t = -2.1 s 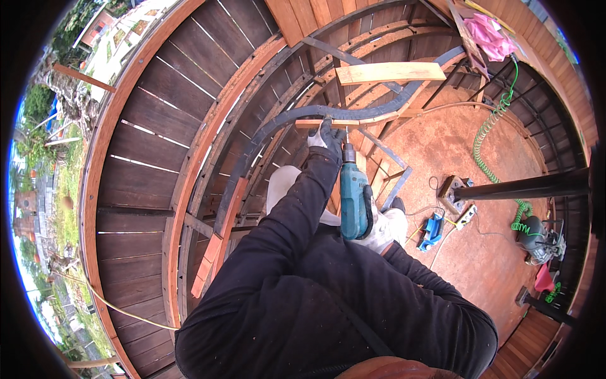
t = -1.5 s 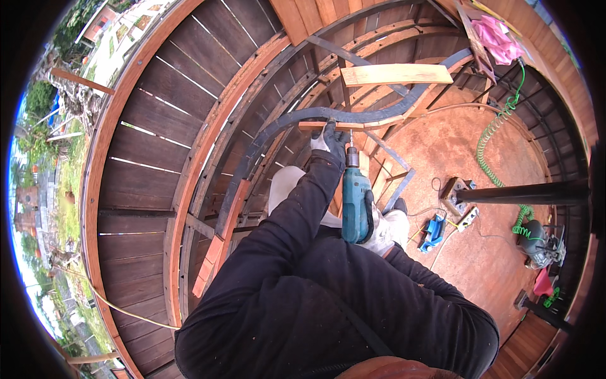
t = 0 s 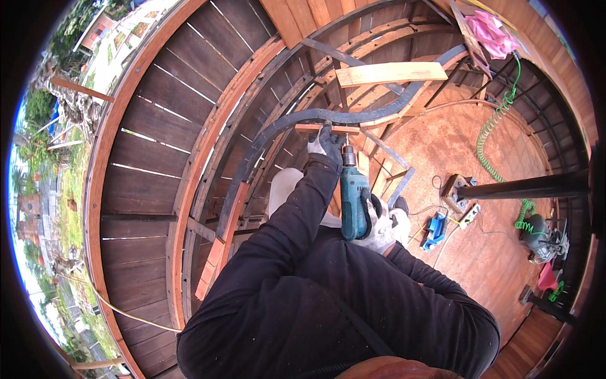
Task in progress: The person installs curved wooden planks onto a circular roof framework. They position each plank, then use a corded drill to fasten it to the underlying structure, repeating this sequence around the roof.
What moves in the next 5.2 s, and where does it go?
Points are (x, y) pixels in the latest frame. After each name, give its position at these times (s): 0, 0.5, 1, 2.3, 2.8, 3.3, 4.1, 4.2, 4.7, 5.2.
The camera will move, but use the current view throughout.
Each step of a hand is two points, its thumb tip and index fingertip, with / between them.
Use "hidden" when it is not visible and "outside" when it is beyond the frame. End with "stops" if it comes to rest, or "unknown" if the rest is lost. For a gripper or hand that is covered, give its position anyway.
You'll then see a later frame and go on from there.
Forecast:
teal corded drill: (354, 196) (357, 196) (356, 197) (430, 174) (442, 140) (453, 131) (466, 129) (461, 127) (460, 126) (457, 125)
short reddish wooden plank: (327, 129) (328, 131) (328, 132) (346, 180) (364, 170) (379, 183) (381, 132) (381, 129) stops
left hand: (326, 122)/(325, 120) (327, 126)/(323, 123) (329, 126)/(325, 122) (339, 204)/(348, 176) (374, 197)/(350, 159) (382, 174)/(377, 171) (387, 138)/(387, 141) (383, 138)/(384, 141) (387, 135)/(376, 137) (388, 135)/(374, 135)
right hand: (349, 234)/(367, 198) (350, 226)/(364, 194) (350, 228)/(368, 195) (451, 202)/(433, 171) (470, 162)/(443, 136) (484, 136)/(452, 129) (488, 135)/(463, 107) (483, 134)/(459, 105) (481, 134)/(455, 104) (480, 134)/(452, 104)

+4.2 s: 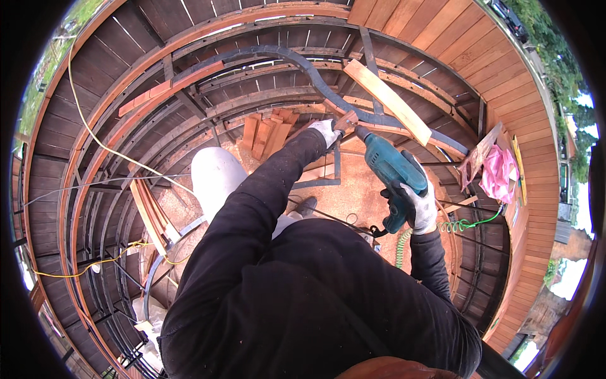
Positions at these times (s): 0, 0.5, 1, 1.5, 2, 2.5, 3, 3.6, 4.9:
teal corded drill: (391, 168) (390, 165) (389, 163) (390, 164) (387, 167) (384, 172) (382, 174) (379, 173) (387, 179)
left hand: (337, 131)/(335, 134) (341, 130)/(334, 126) (341, 130)/(334, 122) (341, 131)/(333, 126) (340, 132)/(332, 125) stops
right hand: (401, 187)/(407, 156) (399, 184)/(404, 153) (398, 184)/(402, 150) (402, 179)/(401, 154) (397, 184)/(396, 161) (395, 188)/(390, 169) (394, 188)/(388, 168) (388, 191)/(388, 168) (399, 196)/(394, 176)

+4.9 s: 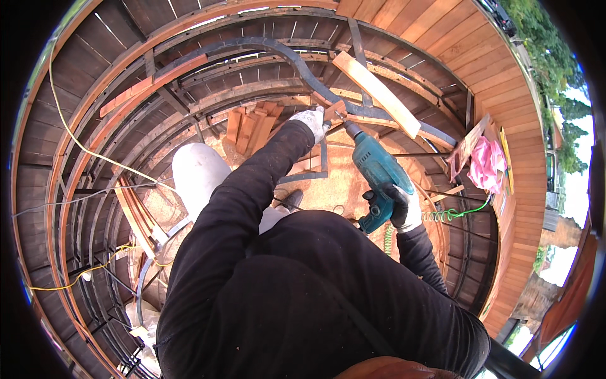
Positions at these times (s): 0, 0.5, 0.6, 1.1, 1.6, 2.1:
teal corded drill: (379, 169) (392, 144) (393, 136) (383, 106) (382, 102) (385, 100)
left hand: (327, 126)/(318, 111) (335, 123)/(322, 120) (336, 121)/(324, 124) (340, 122)/(331, 126) stops
right hand: (391, 186)/(385, 165) (405, 159)/(401, 135) (407, 150)/(404, 128) (399, 114)/(390, 87) (401, 111)/(390, 82) (409, 112)/(395, 88)

